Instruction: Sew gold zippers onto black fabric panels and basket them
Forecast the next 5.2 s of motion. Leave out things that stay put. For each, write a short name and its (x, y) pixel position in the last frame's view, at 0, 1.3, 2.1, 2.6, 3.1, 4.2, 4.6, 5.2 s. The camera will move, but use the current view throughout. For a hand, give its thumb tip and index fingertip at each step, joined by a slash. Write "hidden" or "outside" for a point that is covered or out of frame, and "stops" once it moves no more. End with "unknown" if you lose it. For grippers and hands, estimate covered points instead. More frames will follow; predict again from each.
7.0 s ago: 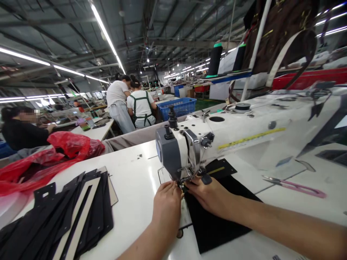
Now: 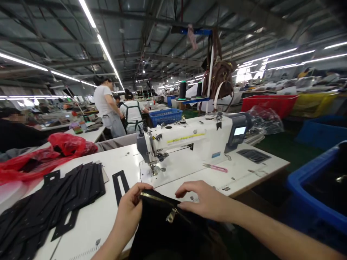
black fabric panel with gold zipper: (168, 230) (171, 199) (179, 196) (175, 194) (174, 192) (172, 189) (174, 192) (173, 187)
black slotted zipper frame strip: (121, 189) (121, 189) (121, 189) (121, 189) (121, 189) (121, 189) (128, 210) (133, 205)
left hand: (154, 196)/(152, 192) (164, 223)/(162, 197) (168, 214)/(160, 181) (167, 216)/(161, 183) (163, 215)/(157, 178) (166, 210)/(158, 178) (127, 238)/(130, 204) (123, 213)/(131, 197)
right hand: (180, 207)/(176, 197) (155, 182)/(153, 179) (181, 168)/(182, 169) (165, 188)/(158, 180) (160, 193)/(157, 187) (164, 219)/(157, 179) (163, 214)/(159, 180) (167, 209)/(159, 180)

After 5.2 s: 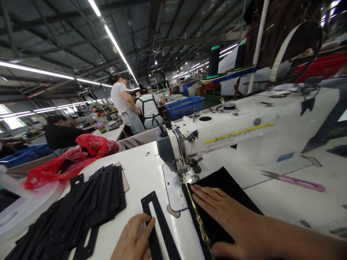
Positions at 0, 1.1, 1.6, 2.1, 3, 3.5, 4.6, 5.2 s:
black fabric panel with gold zipper: (220, 213) (220, 207) (219, 201) (220, 205) (219, 207) (213, 195) (211, 191) (210, 192)
black slotted zipper frame strip: (160, 230) (188, 220) (184, 207) (184, 215) (197, 215) (195, 205) (194, 202) (192, 202)
left hand: (147, 240)/(156, 218) (185, 210)/(191, 200) unknown
right hand: (216, 254)/(194, 196) (218, 247)/(191, 190) (208, 228)/(192, 189) (216, 250)/(196, 188) (215, 228)/(188, 202) (208, 210)/(185, 189) (206, 209)/(186, 189) (204, 204)/(185, 184)

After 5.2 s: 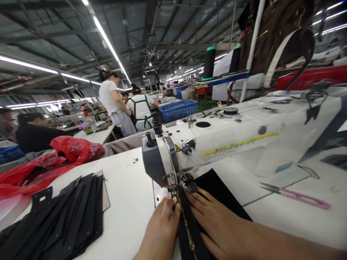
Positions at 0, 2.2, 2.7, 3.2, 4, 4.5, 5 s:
black fabric panel with gold zipper: (207, 215) (214, 215) (209, 207) (205, 207) stops
black slotted zipper frame strip: (186, 225) (188, 222) (186, 214) (183, 215) (185, 212) (186, 212) (183, 209)
left hand: (177, 214)/(183, 205) (178, 214)/(184, 207) (176, 203)/(180, 202) (176, 229)/(180, 204) (179, 224)/(186, 212) (175, 226)/(186, 212) (175, 231)/(186, 222)

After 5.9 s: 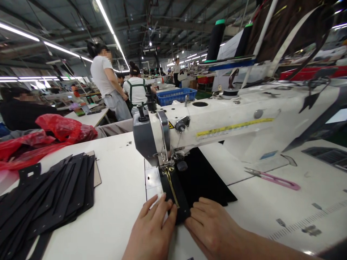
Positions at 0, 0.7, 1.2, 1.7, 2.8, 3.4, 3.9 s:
black fabric panel with gold zipper: (194, 181) (193, 182) (194, 182) (194, 181) (194, 166) (193, 162) (193, 162)
black slotted zipper frame strip: (170, 184) (169, 184) (169, 181) (169, 180) (166, 175) (164, 173) (163, 174)
right hand: (191, 220)/(189, 230) (181, 219)/(176, 210) (177, 214)/(175, 212) (180, 207)/(174, 206) (174, 183)/(168, 183) (172, 177)/(164, 176) (172, 176)/(167, 179)

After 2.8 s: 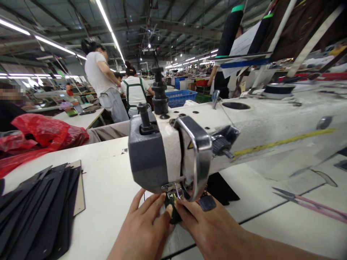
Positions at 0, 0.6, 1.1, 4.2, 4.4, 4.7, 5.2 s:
black fabric panel with gold zipper: (211, 189) (211, 184) (210, 183) (241, 237) (234, 242) (222, 236) (220, 229)
black slotted zipper frame strip: (173, 201) (170, 198) (170, 200) (206, 197) (207, 197) (210, 192) (207, 192)
left hand: (171, 221)/(173, 210) (166, 207)/(171, 214) (165, 207)/(170, 215) outside (169, 228)/(175, 217) (163, 202)/(167, 204) (168, 217)/(176, 212)
right hand: (185, 215)/(177, 213) (183, 205)/(170, 203) (182, 203)/(174, 206) unknown

